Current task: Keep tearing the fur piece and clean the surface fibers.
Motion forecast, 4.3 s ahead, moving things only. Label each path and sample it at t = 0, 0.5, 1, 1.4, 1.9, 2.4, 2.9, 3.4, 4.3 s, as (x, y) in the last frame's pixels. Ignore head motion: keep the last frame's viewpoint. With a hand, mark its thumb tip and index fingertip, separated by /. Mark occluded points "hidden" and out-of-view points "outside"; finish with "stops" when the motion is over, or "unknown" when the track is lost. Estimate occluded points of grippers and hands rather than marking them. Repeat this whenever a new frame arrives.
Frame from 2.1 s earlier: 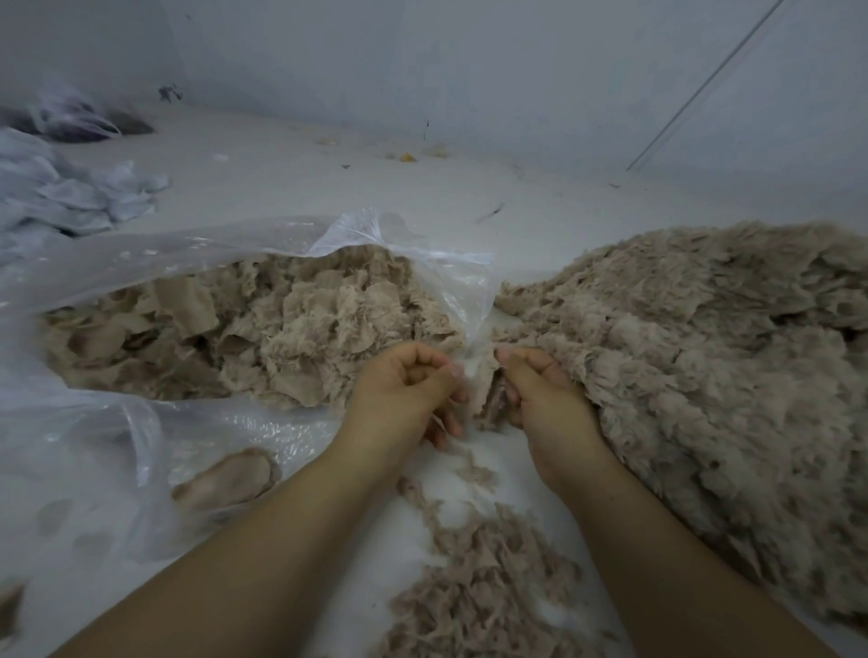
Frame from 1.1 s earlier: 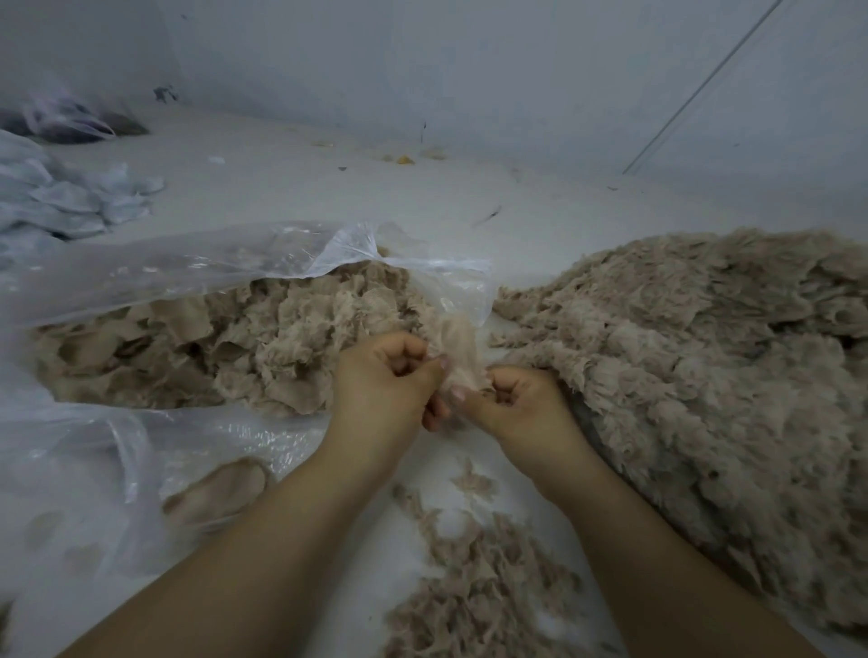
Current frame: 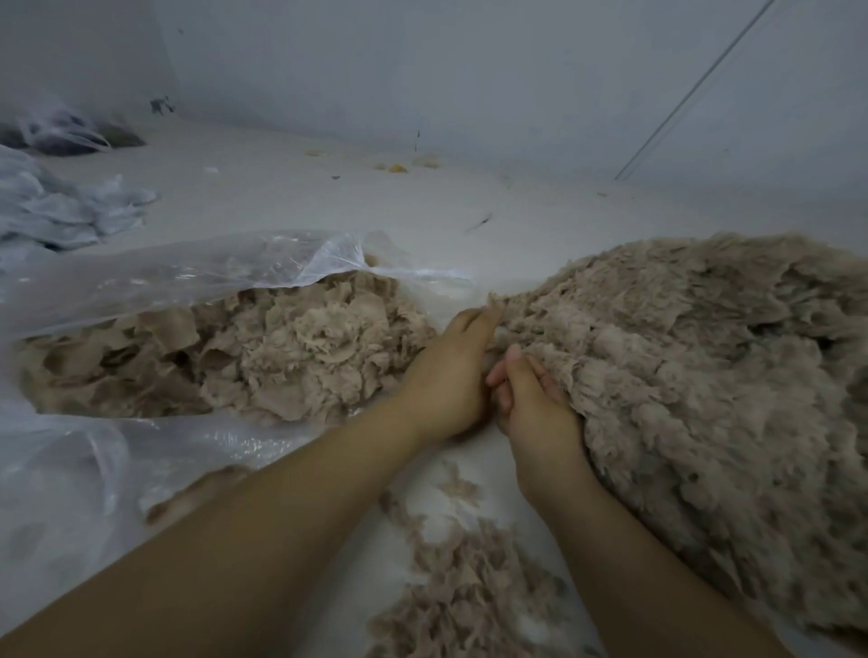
clump of beige fur: (507, 326) (499, 323) (510, 336) (480, 415) (480, 435) (462, 448) (484, 446) (476, 448) (457, 464)
small beige fur piece: hidden hidden hidden hidden hidden hidden hidden (478, 378) (440, 364)
left hand: (494, 374)/(502, 303) (488, 357)/(495, 296) (506, 369)/(513, 351) (438, 457)/(465, 465) (443, 394)/(457, 384) (414, 404)/(445, 407) (444, 423)/(464, 421) (465, 371)/(460, 408) (416, 362)/(416, 327)
right hand: (510, 346)/(493, 385) (509, 346)/(492, 381) (528, 340)/(502, 374) (536, 343)/(496, 348) (503, 360)/(485, 363) (464, 395)/(471, 387) (489, 368)/(493, 376) (489, 373)/(487, 383) (465, 367)/(481, 410)

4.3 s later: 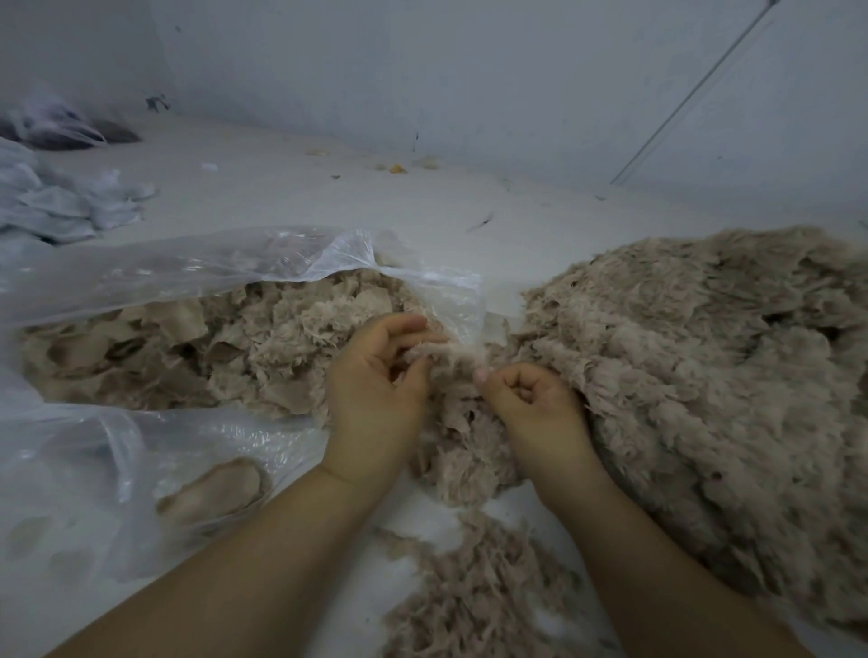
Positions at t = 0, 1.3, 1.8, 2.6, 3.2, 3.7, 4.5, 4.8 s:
small beige fur piece: (450, 358) (467, 389) (465, 382) (458, 375) (338, 306) (320, 325) stops
left hand: (425, 357)/(427, 322) (461, 362)/(470, 374) (491, 401)/(473, 359) (438, 353)/(444, 365) (311, 323)/(325, 336) (426, 391)/(438, 379) (433, 363)/(445, 373) (420, 347)/(434, 356)
right hand: (475, 362)/(491, 405) (482, 364)/(473, 373) (495, 358)/(492, 383) (466, 383)/(470, 410) (465, 387)/(450, 388) (474, 385)/(470, 396) (455, 365)/(457, 385) (467, 368)/(480, 401)

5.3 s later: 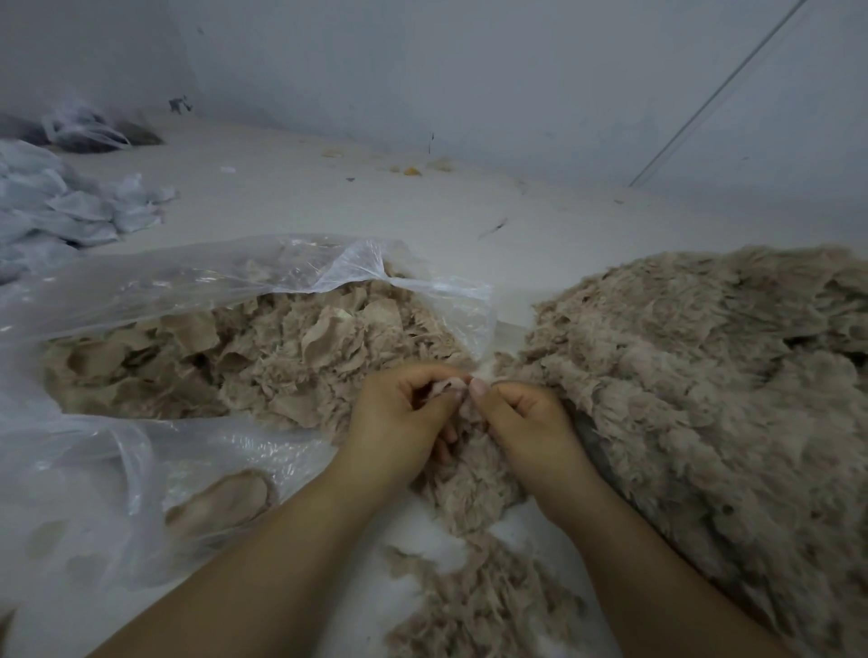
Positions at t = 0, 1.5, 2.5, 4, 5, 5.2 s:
small beige fur piece: (454, 393) (461, 414) (344, 314) hidden hidden hidden
clear plastic bag of fur pieces: (244, 353) (244, 353) (244, 353) (247, 339) (232, 321) (235, 330)
left hand: (453, 386)/(472, 379) (459, 383)/(462, 391) (345, 306)/(348, 293) (386, 374)/(382, 378) (349, 354)/(363, 341) (373, 375)/(379, 354)
right hand: (470, 376)/(489, 427) (478, 376)/(464, 408) (461, 396)/(460, 417) (461, 402)/(456, 386) (434, 415)/(438, 380) (437, 412)/(442, 384)

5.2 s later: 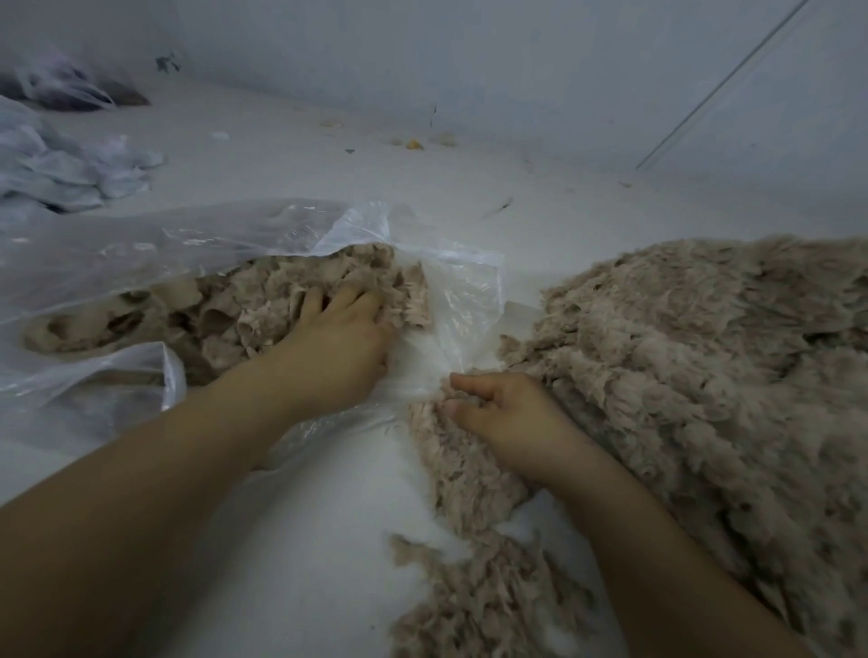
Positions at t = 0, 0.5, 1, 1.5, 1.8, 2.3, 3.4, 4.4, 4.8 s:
clump of beige fur: (465, 475) (465, 475) (487, 480) (487, 488) (472, 482) stops
small beige fur piece: hidden hidden hidden (453, 425) (458, 409) (462, 412) (471, 394) (459, 382) (456, 391)
left hand: (374, 357)/(381, 336) (435, 417)/(438, 417) (469, 404)/(464, 404) (445, 410)/(446, 397) (446, 371)/(443, 379) (460, 385)/(445, 384) (455, 412)/(487, 372) (475, 408)/(453, 409) (480, 416)/(462, 385)
right hand: (442, 398)/(445, 368) (482, 382)/(469, 380) (472, 377)/(466, 392) (449, 389)/(444, 398) (447, 406)/(467, 438) (466, 397)/(487, 426) (468, 382)/(473, 411) (457, 394)/(460, 400) (473, 381)/(463, 404)

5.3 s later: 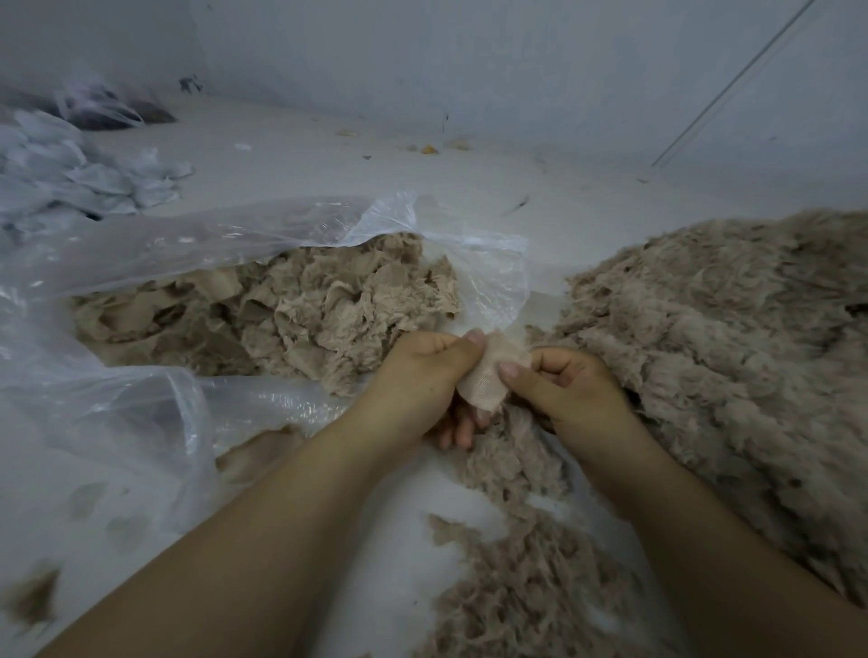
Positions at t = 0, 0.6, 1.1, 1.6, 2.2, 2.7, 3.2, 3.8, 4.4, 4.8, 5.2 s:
small beige fur piece: (490, 372) (492, 390) (485, 391) (306, 304) hidden hidden hidden hidden hidden hidden hidden
small beige fur piece: hidden hidden hidden hidden (496, 379) (491, 371) (502, 371) (482, 371) (483, 350) (492, 370) (511, 364)
left hand: (480, 331)/(488, 389) (494, 357)/(486, 382) (485, 358)/(482, 380) (329, 336)/(332, 334) (485, 396)/(475, 401) (478, 339)/(463, 344) (486, 351)/(467, 315) (459, 332)/(460, 337) (456, 317)/(459, 333) (466, 321)/(479, 350) (481, 341)/(468, 376)
right hand: (505, 361)/(494, 374) (519, 354)/(524, 385) (516, 356)/(518, 377) (509, 386)/(505, 382) (496, 370)/(487, 376) (516, 348)/(504, 378) (520, 353)/(532, 394) (491, 388)/(499, 411) (486, 390)/(489, 401) (516, 356)/(510, 386) (529, 345)/(526, 373)

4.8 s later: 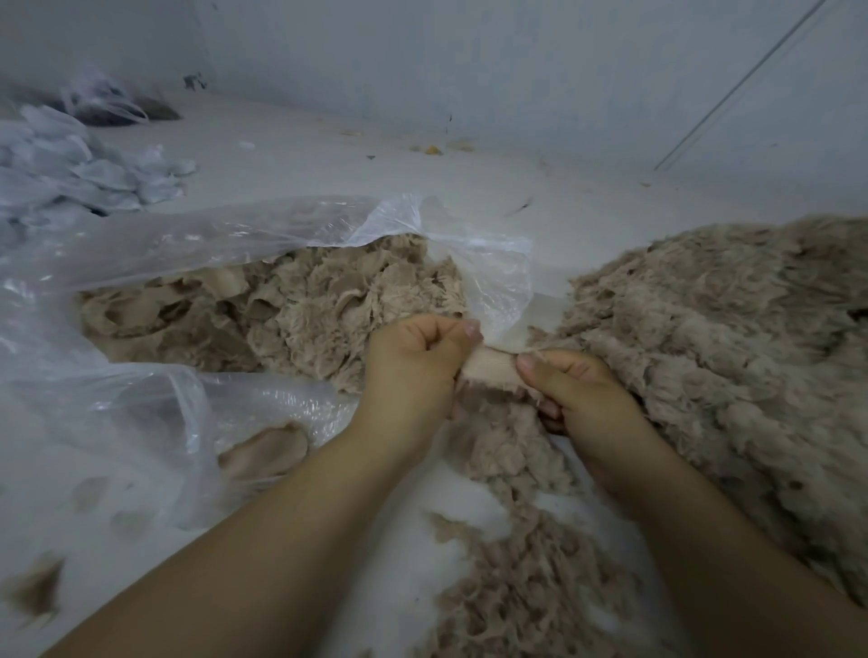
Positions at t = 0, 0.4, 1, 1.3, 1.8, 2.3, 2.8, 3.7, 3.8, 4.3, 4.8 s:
clump of beige fur: (515, 449) (515, 449) (515, 449) (515, 449) (515, 449) (515, 449) (515, 449) (502, 407) (508, 408) (520, 420) (503, 426)
small beige fur piece: (495, 370) (514, 365) (512, 365) (518, 364) (499, 376) (475, 362) hidden hidden hidden hidden hidden
small beige fur piece: hidden hidden hidden hidden hidden hidden hidden (500, 373) (507, 372) (479, 360) (486, 353)
left hand: (470, 321)/(483, 350) (484, 341)/(471, 376) (490, 387)/(476, 384) (484, 460)/(475, 469) (489, 357)/(486, 380) (450, 328)/(453, 351) (423, 323)/(407, 277) (494, 375)/(486, 375) (499, 384)/(492, 384) (470, 333)/(466, 354) (487, 317)/(480, 339)
right hand: (519, 356)/(513, 386) (532, 345)/(529, 374) (535, 342)/(532, 382) (537, 335)/(543, 375) (522, 342)/(507, 385) (522, 358)/(520, 386) (495, 379)/(498, 390) (507, 365)/(502, 394) (518, 365)/(512, 390) (516, 371)/(515, 355) (503, 365)/(515, 370)

